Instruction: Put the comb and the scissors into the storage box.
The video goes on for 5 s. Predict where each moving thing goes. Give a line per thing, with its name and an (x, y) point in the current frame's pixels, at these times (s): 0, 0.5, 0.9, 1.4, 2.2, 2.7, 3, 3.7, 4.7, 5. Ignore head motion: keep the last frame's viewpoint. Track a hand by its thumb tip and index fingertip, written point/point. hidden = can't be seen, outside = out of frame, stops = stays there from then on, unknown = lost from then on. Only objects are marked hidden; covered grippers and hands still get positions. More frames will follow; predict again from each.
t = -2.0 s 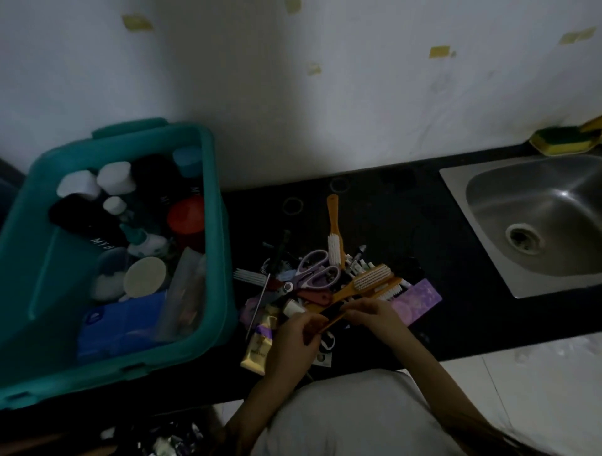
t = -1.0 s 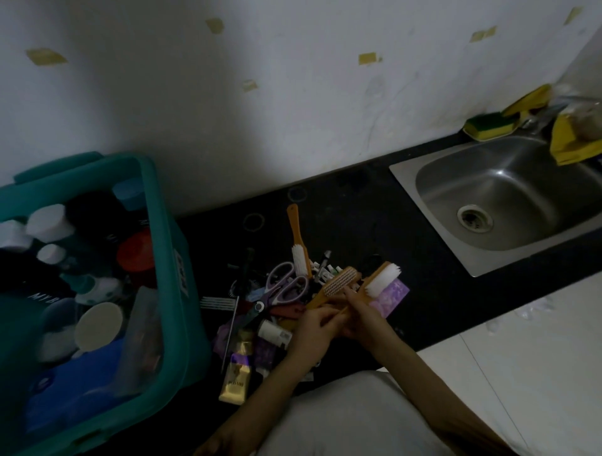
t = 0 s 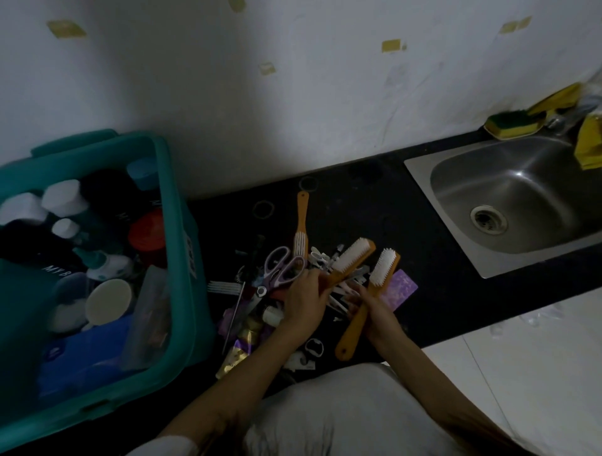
orange hairbrush with white bristles: (370, 303) (364, 289) (383, 288) (386, 285) (396, 246) (348, 283) (368, 280) (380, 281) (376, 264) (389, 252)
orange hairbrush with white bristles: (338, 271) (354, 264) (373, 282) (377, 275) (381, 219) (323, 268) (358, 259) (373, 256) (378, 235) (374, 228)
orange hairbrush with white bristles: (302, 230) (302, 230) (302, 230) (305, 222) (340, 299) (315, 274) (352, 267) (368, 271) (369, 250) (383, 241)
red hairbrush with white bristles: (256, 291) (256, 291) (256, 291) (256, 291) (256, 291) (256, 291) (261, 294) (264, 282) (319, 224) (353, 243)
left hand: (330, 285)/(325, 277) (353, 278)/(357, 269) (326, 254)/(336, 248) (315, 251)/(290, 242) (313, 294)/(319, 283) (284, 251)/(294, 234) (293, 294)/(299, 283) (304, 284)/(302, 268) (273, 235)/(282, 238) (324, 279)/(335, 279)
right hand: (356, 285)/(347, 284) (356, 281)/(349, 274) (364, 280)/(359, 280) (367, 273)/(369, 284) (367, 248)/(373, 250) (327, 287)/(324, 294) (343, 280)/(350, 282) (353, 279)/(351, 278) (356, 246)/(345, 240) (361, 241)/(352, 230)

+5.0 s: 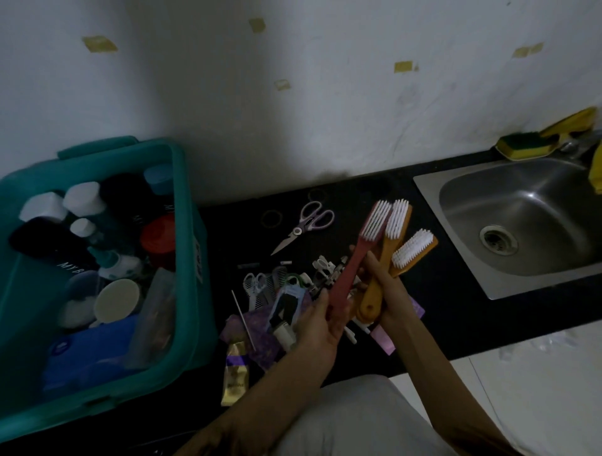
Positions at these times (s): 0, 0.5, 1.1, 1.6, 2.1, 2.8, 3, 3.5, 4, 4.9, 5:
orange hairbrush with white bristles: (393, 267) (380, 250) (184, 263) (71, 224) (30, 186) (98, 172) (102, 184) (120, 191) (113, 206) (95, 182) (99, 180)
orange hairbrush with white bristles: (379, 243) (371, 229) (164, 233) (77, 200) (34, 155) (99, 157) (96, 169) (114, 186) (95, 187) (87, 184) (86, 182)
orange hairbrush with white bristles: (387, 256) (363, 239) (160, 237) outside (35, 205) (39, 163) (70, 172) hidden hidden hidden hidden
red hairbrush with white bristles: (357, 256) (354, 254) (170, 268) outside (30, 217) (38, 188) (63, 193) (77, 204) (84, 213) (73, 201) (72, 200)
left hand: (327, 290)/(338, 291) (343, 304)/(348, 296) (173, 236)/(181, 226) outside (46, 205)/(35, 195) (57, 181)/(52, 176) (85, 197)/(69, 180) (103, 214)/(81, 174) (110, 225)/(83, 174) (101, 195)/(79, 161) (99, 194)/(80, 162)
right hand: (366, 254)/(358, 243) (356, 244)/(339, 249) (182, 267)/(163, 278) (98, 229)/(80, 235) (40, 177)/(50, 194) (83, 172)/(86, 167) (92, 193)/(98, 177) (113, 214)/(128, 183) (115, 221)/(119, 184) (104, 185)/(110, 167) (108, 182)/(115, 164)

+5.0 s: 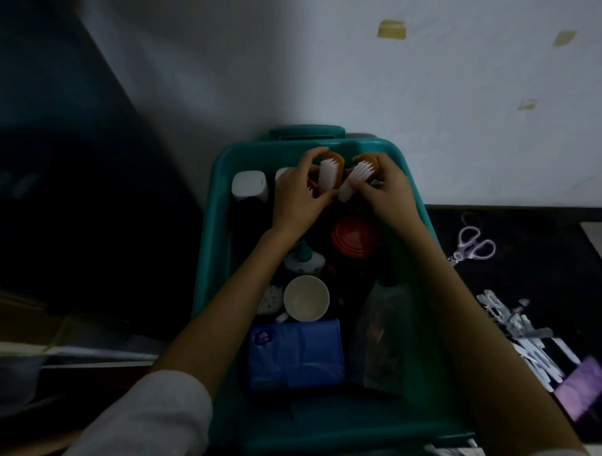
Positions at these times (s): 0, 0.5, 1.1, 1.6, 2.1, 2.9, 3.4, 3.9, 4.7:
orange hairbrush with white bristles: (357, 179) (347, 189) (334, 202) (334, 214) (324, 213) (333, 212) stops
orange hairbrush with white bristles: (330, 176) (328, 168) hidden hidden (322, 189) stops
red hairbrush with white bristles: (312, 192) (309, 218) stops
left hand: (337, 190)/(326, 152) (328, 177)/(338, 137) (333, 189)/(333, 186) (327, 181)/(328, 178) (312, 180)/(326, 180) (336, 198)/(341, 187) (389, 251)/(403, 232) (502, 305)/(532, 284) (478, 310)/(474, 288)
right hand: (351, 180)/(357, 161) (341, 191)/(348, 162) (342, 192)/(339, 174) (332, 217)/(332, 199) (331, 216)/(328, 201) (363, 233)/(355, 222) (404, 284)/(396, 270) (537, 334)/(537, 327) (538, 313)/(540, 307)

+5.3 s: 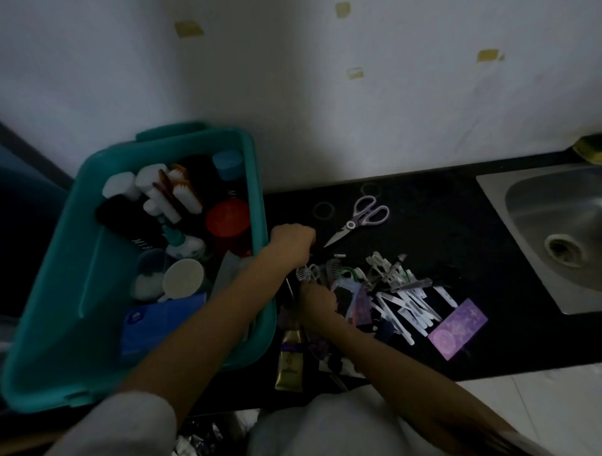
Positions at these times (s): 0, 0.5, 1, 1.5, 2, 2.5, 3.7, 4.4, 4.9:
black-handled screwdriver: (288, 280) (313, 265) (349, 262) (386, 256) (416, 235) (399, 208) (167, 185) (180, 189) (150, 180)
left hand: (301, 250)/(307, 242) (303, 260)/(318, 252) (332, 259)/(331, 246) (368, 256)/(359, 238) (393, 238)/(377, 252) (378, 216)/(374, 222) (138, 201)/(138, 182) (164, 229)/(175, 211) (171, 243)/(171, 236)
right hand: (289, 299)/(304, 287) (327, 281)/(329, 292) (367, 272)/(365, 280) (437, 244)/(426, 250) (454, 225)/(442, 217) (411, 196)/(397, 188) (213, 165)/(196, 171) (167, 155)/(170, 167) (141, 161)/(159, 170)

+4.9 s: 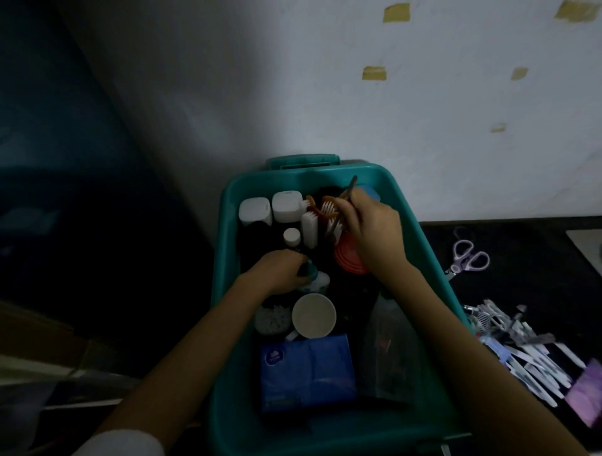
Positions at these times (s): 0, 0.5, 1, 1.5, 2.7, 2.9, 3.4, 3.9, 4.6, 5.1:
orange hairbrush with white bristles: (336, 228) (336, 228) (336, 228) (350, 211) (354, 214) stops
black-handled screwdriver: (338, 216) (326, 207) hidden hidden hidden hidden hidden hidden hidden hidden
left hand: (310, 277)/(302, 269) (311, 279)/(312, 254) (313, 277)/(316, 250) (313, 277)/(315, 247) (323, 271)/(321, 247) (353, 264)/(355, 247) (536, 333)/(514, 326) (555, 377)/(554, 364) (512, 329)/(510, 324) (466, 287)/(455, 264)
right hand: (339, 198)/(345, 207) (320, 194)/(330, 199) (327, 249)/(336, 258) (336, 204)/(350, 216) (348, 242)/(345, 238) (365, 240)/(360, 240) (564, 319)/(556, 320) outside (546, 332)/(537, 330) (520, 316)/(513, 314)

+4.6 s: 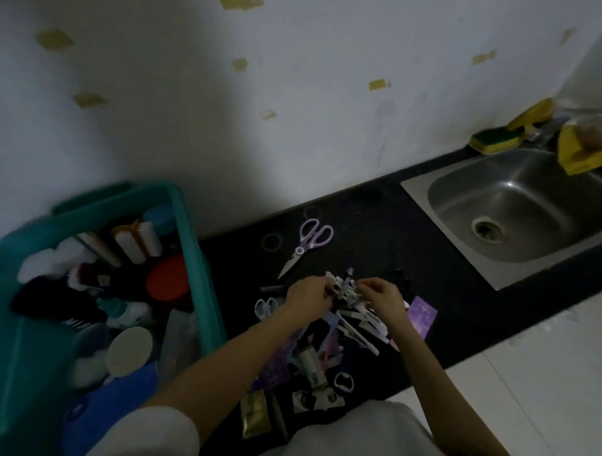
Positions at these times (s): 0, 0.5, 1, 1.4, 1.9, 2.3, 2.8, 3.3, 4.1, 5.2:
purple-handled scissors: (305, 245) (305, 243) (304, 249) (332, 233) (275, 207) (128, 226) (127, 262) (108, 272) (105, 281) (111, 271)
left hand: (329, 295)/(332, 290) (300, 266)/(289, 247) (310, 277)/(298, 274) (332, 265)/(331, 263) (266, 265)/(258, 256) (120, 278)/(113, 272) (105, 291)/(105, 276) (60, 274)/(61, 265) (61, 280)/(69, 269) (77, 279)/(85, 269)
right hand: (359, 287)/(355, 287) (342, 279)/(335, 280) (336, 271)/(331, 271) (332, 246)/(329, 252) (269, 211)/(265, 200) (107, 242)/(101, 228) (120, 275)/(119, 272) (105, 280)/(109, 275) (99, 291)/(100, 281) (104, 282)/(91, 264)

